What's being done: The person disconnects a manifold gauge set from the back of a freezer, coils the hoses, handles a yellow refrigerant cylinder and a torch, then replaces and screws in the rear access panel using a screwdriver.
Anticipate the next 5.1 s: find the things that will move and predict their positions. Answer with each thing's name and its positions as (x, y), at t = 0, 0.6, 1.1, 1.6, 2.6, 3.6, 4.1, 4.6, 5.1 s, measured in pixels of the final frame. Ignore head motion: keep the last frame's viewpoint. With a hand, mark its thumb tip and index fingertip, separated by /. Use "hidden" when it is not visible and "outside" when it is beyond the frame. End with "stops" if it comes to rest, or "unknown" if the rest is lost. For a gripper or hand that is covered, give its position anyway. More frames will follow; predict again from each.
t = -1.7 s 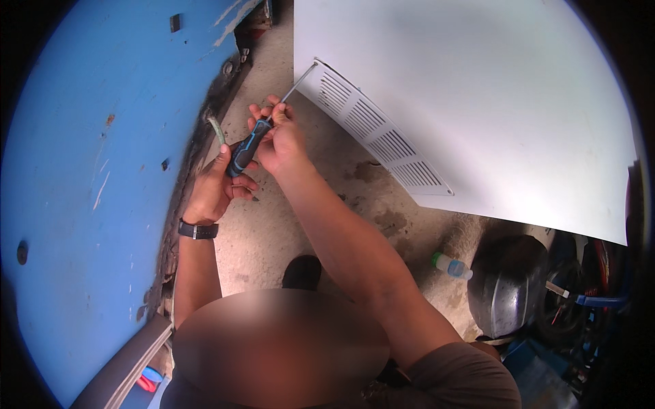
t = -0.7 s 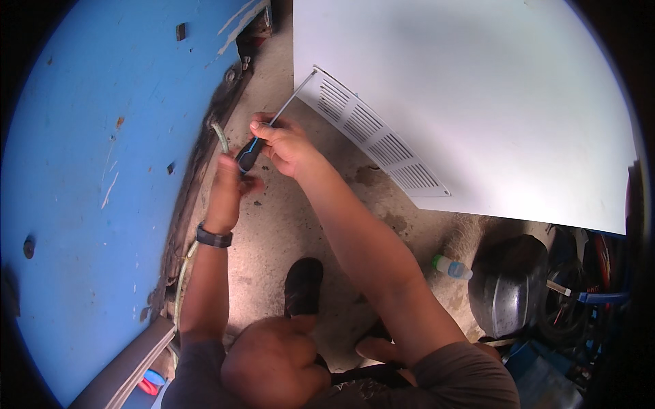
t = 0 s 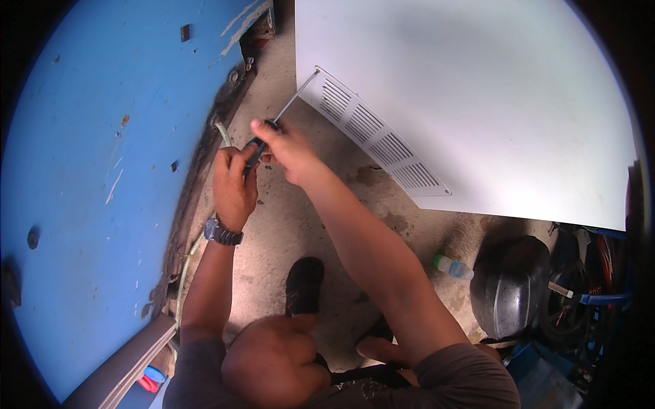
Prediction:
black and blue screwdriver: (272, 126) (277, 125) (276, 125) (271, 124) (364, 307) stops
white chest freezer: (461, 104) (461, 104) (461, 104) (461, 104) (528, 41) (541, 52) (576, 79) (564, 105) (564, 105)
left hand: (260, 162)/(249, 146) (269, 162)/(255, 141) (251, 156)/(252, 149) (256, 157)/(251, 148) (469, 1)/outside (476, 15)/outside (434, 78)/(388, 64) (342, 226)/(346, 185) (331, 234)/(342, 199)
right hand: (257, 130)/(262, 123) (264, 121)/(264, 116) (273, 120)/(274, 114) (272, 118)/(276, 107) (549, 170)/(524, 147) (569, 152)/(540, 130) (591, 190)/(586, 173) (622, 249)/(623, 222) (390, 387)/(387, 388)

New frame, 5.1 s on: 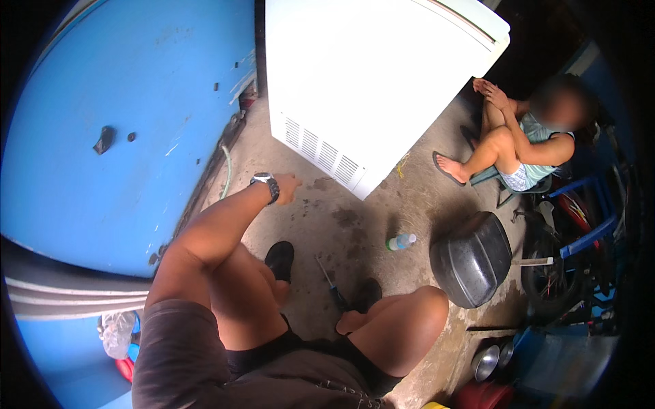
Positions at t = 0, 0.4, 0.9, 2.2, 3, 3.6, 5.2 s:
left hand: (294, 200)/(301, 182) (303, 215)/(312, 201) (303, 213)/(310, 200) (310, 205)/(315, 189) (333, 217)/(339, 204) (368, 227)/(373, 217) (361, 225)/(359, 216)
right hand: (381, 384)/(377, 387) (364, 361)/(359, 365) (360, 361)/(356, 364) (344, 283)/(343, 284) (308, 254)/(309, 254) (306, 243)/(302, 234) (303, 250)/(303, 247)

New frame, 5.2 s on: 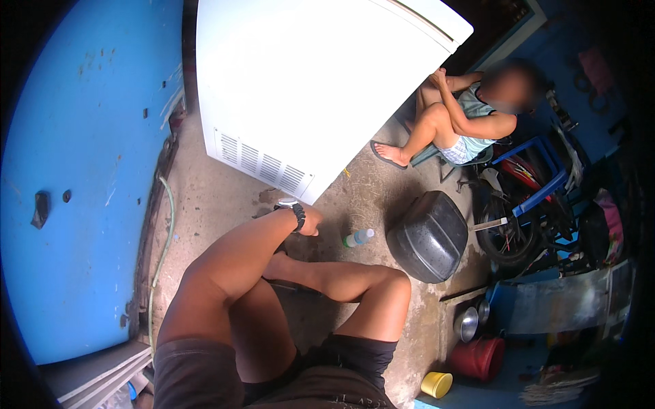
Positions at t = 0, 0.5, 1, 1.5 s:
left hand: (316, 232)/(311, 224) (315, 230)/(308, 221) (317, 233)/(315, 220) (331, 153)/(321, 116)
right hand: (261, 268)/(260, 264) (259, 268)/(254, 259) (259, 269)/(258, 264) (273, 272)/(274, 273)

